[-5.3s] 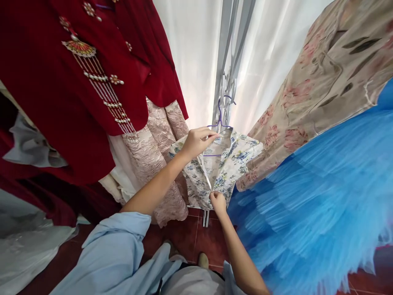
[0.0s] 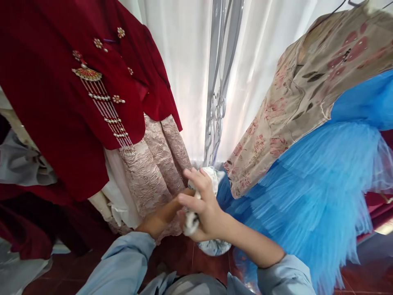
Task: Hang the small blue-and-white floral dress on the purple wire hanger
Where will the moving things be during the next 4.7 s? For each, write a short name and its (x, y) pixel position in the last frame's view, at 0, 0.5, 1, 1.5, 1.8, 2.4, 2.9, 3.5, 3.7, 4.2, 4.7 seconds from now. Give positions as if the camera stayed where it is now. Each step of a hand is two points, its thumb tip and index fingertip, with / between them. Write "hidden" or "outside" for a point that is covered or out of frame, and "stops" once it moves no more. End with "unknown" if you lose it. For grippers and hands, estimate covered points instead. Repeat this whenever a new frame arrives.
small blue-and-white floral dress: (210, 211) (204, 181) (200, 179) (201, 180) (204, 183) (200, 176) (200, 176) (206, 185) (207, 184) (204, 174) (195, 206)
right hand: (175, 223)/(170, 196) (184, 166)/(167, 152) (213, 201)/(211, 197) (204, 213)/(209, 223) (207, 212)/(210, 216) (200, 210)/(201, 222) (208, 144)/(209, 153) (216, 149)/(215, 155) (216, 150)/(218, 157) (204, 193)/(205, 204) (191, 163)/(199, 151)

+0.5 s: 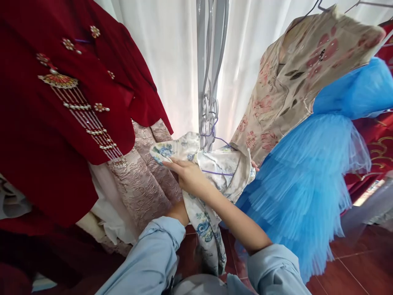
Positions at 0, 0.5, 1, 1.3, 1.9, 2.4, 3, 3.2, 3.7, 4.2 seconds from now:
small blue-and-white floral dress: (206, 184) (199, 181) (200, 182) (203, 185) (198, 178) (199, 178) (207, 187) (208, 186) (203, 176) (198, 209)
right hand: (184, 171)/(164, 159) (215, 202)/(213, 198) (207, 214)/(213, 223) (209, 213)/(213, 216) (203, 212)/(205, 224) (205, 146)/(206, 155) (213, 150)/(213, 156) (213, 151)/(216, 158) (204, 195)/(206, 206) (189, 166)/(195, 153)

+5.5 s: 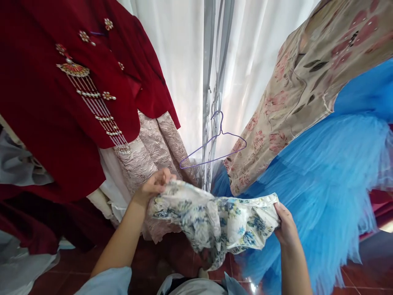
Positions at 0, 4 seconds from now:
small blue-and-white floral dress: (212, 221) (199, 182)
right hand: (272, 203)/(266, 201) (205, 207)/(207, 213)

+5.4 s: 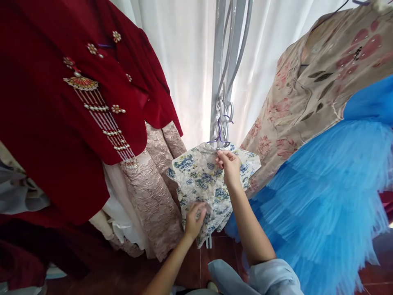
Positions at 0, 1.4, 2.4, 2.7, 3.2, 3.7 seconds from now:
small blue-and-white floral dress: (209, 182) (211, 189) (225, 253) (229, 232) (189, 181) (195, 169)
left hand: (205, 209)/(207, 206) (206, 133)/(207, 137) (225, 239)/(229, 237) (206, 216)/(198, 218) (151, 137)/(153, 137) (168, 121)/(171, 123)
right hand: (219, 151)/(219, 156) (216, 200)/(217, 204) (236, 233)/(232, 227) (261, 196)/(266, 201) (230, 156)/(226, 155) (232, 158)/(228, 157)

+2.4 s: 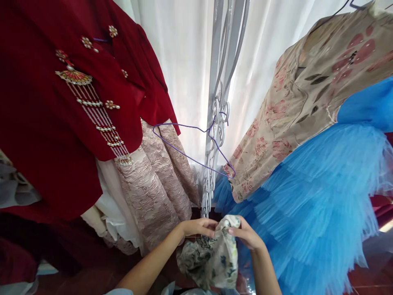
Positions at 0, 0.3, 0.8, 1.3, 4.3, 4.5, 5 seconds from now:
small blue-and-white floral dress: (215, 254) (220, 233) (183, 181) (189, 169) (209, 189) (209, 190) (207, 181)
left hand: (216, 240)/(220, 238) (199, 216)/(191, 218) (146, 136)/(147, 135) (165, 120)/(167, 122) (208, 220)/(210, 222) (211, 219)/(210, 227) (211, 219)/(207, 229)
right hand: (227, 234)/(224, 228) (254, 197)/(258, 202) (224, 157)/(221, 156) (227, 159)/(223, 158) (208, 212)/(208, 222) (214, 183)/(213, 190) (216, 150)/(214, 158)

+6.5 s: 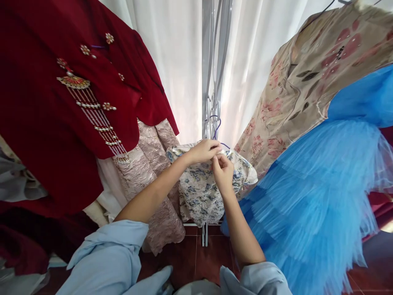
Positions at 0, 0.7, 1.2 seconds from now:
small blue-and-white floral dress: (206, 187) (201, 186) (196, 186)
left hand: (221, 149)/(216, 155) (223, 147)/(219, 150) (222, 161)/(214, 161)

